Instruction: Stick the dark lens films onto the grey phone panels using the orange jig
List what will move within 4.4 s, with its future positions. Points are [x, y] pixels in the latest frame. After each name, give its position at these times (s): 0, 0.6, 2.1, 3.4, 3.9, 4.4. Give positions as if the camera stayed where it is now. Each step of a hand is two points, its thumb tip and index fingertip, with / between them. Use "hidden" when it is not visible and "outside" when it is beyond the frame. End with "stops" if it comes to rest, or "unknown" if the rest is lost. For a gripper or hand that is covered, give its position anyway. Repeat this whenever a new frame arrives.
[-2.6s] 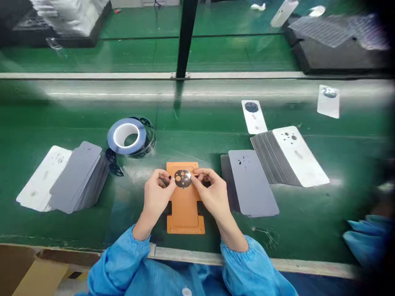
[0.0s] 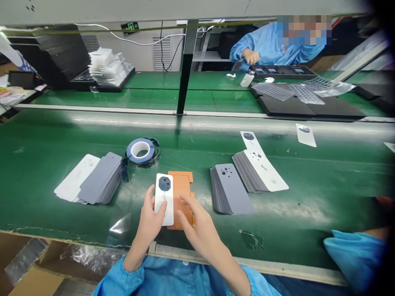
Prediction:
grey and white phone panel: [164, 200] [195, 137] [224, 134] stops
dark round lens film: [164, 184] [193, 126] [220, 129] stops
left hand: [165, 201]/[154, 187] [133, 193]/[117, 189] [169, 187]/[168, 184] [173, 184]/[170, 182] stops
right hand: [180, 214]/[178, 198] [202, 141]/[201, 135] [185, 185]/[184, 178] [189, 180]/[190, 178] [195, 186]/[191, 180] [223, 176]/[223, 164]

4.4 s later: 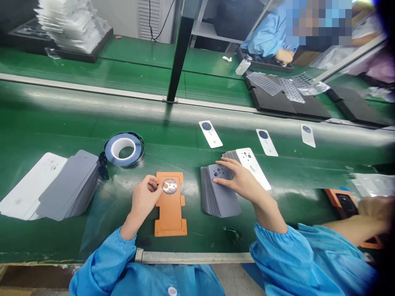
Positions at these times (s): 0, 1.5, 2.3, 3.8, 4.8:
grey and white phone panel: [225, 191] [171, 202] [155, 207] [215, 140] [215, 140]
dark round lens film: [170, 187] hidden [155, 188] [213, 132] [213, 132]
dark round lens film: hidden hidden hidden [123, 189] [169, 185]
left hand: [160, 187]/[158, 184] [163, 210]/[168, 195] [155, 196]/[144, 181] [126, 198]/[130, 191] [160, 185]/[157, 183]
right hand: [214, 177]/[214, 162] [174, 193]/[168, 183] [168, 211]/[168, 191] [126, 181]/[120, 182] [175, 186]/[175, 179]

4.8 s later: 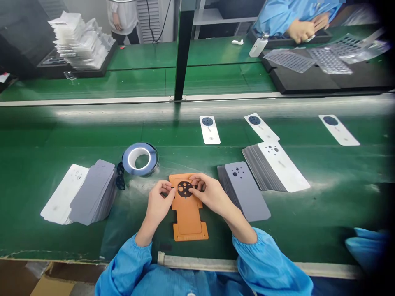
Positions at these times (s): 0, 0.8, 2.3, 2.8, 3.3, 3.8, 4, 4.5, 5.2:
grey and white phone panel: [248, 191] [248, 191] [251, 195] [188, 212] [187, 209] [187, 208] [188, 206] [176, 203] [193, 131]
dark round lens film: [185, 189] [185, 188] [184, 190] hidden hidden hidden hidden [172, 185] [190, 122]
left hand: [175, 188]/[172, 187] [176, 188]/[172, 188] [167, 194]/[168, 193] [180, 217]/[173, 190] [181, 214]/[179, 190] [183, 210]/[184, 192] [175, 205]/[175, 195] [167, 198]/[154, 181] [131, 201]/[116, 191]
right hand: [191, 189]/[191, 182] [191, 188]/[192, 183] [242, 176]/[242, 164] [189, 190]/[184, 186] [190, 193]/[181, 183] [193, 200]/[187, 188] [191, 212]/[190, 196] [192, 204]/[185, 187] [200, 134]/[201, 130]

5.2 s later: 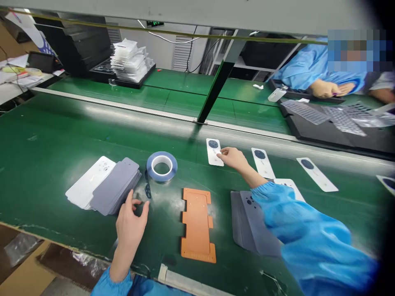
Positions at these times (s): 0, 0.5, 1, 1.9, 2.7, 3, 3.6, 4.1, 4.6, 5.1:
blue roll of lens film tape: [162, 166] [166, 173] stops
grey and white phone panel: [215, 152] [249, 163] stops
grey and white phone panel: [259, 222] [259, 222] [259, 222] [259, 222] [259, 222] [259, 222] [267, 225] [265, 224] [207, 221] [201, 222]
dark round lens film: [213, 144] [247, 156] stops
dark round lens film: hidden [167, 200] [197, 211] [201, 203] [202, 202] [202, 203] [199, 206] [199, 206] [199, 206] hidden
left hand: [146, 203]/[132, 190] [163, 208]/[164, 198] [144, 203]/[138, 188] [189, 202]/[186, 201] [189, 204]/[186, 202] [189, 204]/[186, 203] [184, 212]/[185, 202] [182, 215]/[183, 206] [191, 226]/[189, 201] [191, 228]/[196, 206]
right hand: [218, 157]/[219, 153] [171, 197]/[165, 190] [201, 207]/[199, 212] [203, 208]/[202, 205] [206, 203]/[210, 203] [216, 208]/[214, 204] [262, 201]/[260, 193] [264, 202]/[265, 195] [210, 203]/[208, 197] [203, 209]/[198, 197]

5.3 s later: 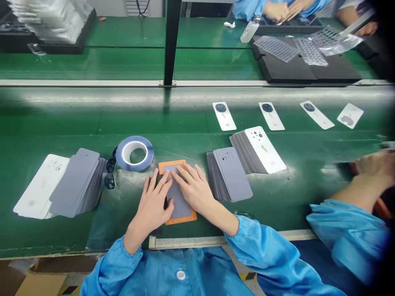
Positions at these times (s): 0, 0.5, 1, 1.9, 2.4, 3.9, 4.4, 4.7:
blue roll of lens film tape: [135, 154] [135, 154] [135, 154] [140, 157] [130, 145] stops
grey and white phone panel: [177, 192] [175, 195] [165, 171] [210, 120] stops
dark round lens film: hidden hidden [160, 153] [207, 111] stops
dark round lens film: hidden hidden hidden [133, 183] [135, 187] [174, 175] stops
left hand: [169, 198]/[175, 181] [163, 192]/[161, 180] [150, 184]/[145, 170] [130, 189]/[137, 189] [127, 187]/[135, 196] [166, 176]/[163, 176] stops
right hand: [182, 181]/[171, 173] [182, 198]/[176, 182] [182, 172]/[177, 159] [154, 172]/[150, 175] [138, 182]/[135, 183] [180, 175]/[181, 171] [181, 173]/[186, 172] [181, 171]/[186, 171]

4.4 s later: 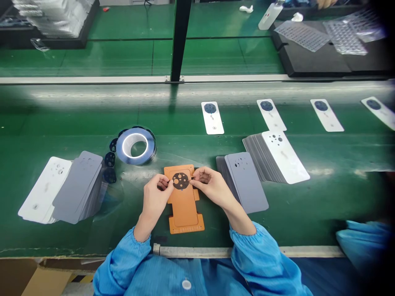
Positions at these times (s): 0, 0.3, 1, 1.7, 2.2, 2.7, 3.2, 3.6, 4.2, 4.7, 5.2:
grey and white phone panel: [246, 183] [246, 183] [248, 185] [227, 200] [180, 204] [182, 201] [166, 211] [176, 174] [193, 120] [197, 120] [197, 120]
dark round lens film: [180, 181] [181, 180] [180, 181] [180, 181] [176, 183] [171, 185] [164, 188] [172, 155] [189, 110] [193, 110] [193, 110]
dark round lens film: hidden hidden hidden hidden hidden hidden hidden hidden hidden [125, 185] [133, 190]
left hand: [171, 182]/[169, 184] [171, 182]/[169, 184] [167, 190]/[168, 187] [169, 203]/[170, 182] [179, 204]/[168, 176] [177, 203]/[178, 180] [163, 197]/[161, 182] [152, 188]/[146, 173] [115, 187]/[103, 173] [119, 188]/[110, 177] [126, 190]/[134, 185]
right hand: [188, 180]/[193, 178] [188, 177]/[194, 178] [233, 169]/[237, 151] [231, 168]/[233, 159] [183, 183]/[177, 175] [186, 193]/[177, 181] [182, 220]/[175, 201] [187, 170]/[183, 158] [201, 120]/[202, 115] [140, 182]/[138, 183] [135, 188]/[132, 185]

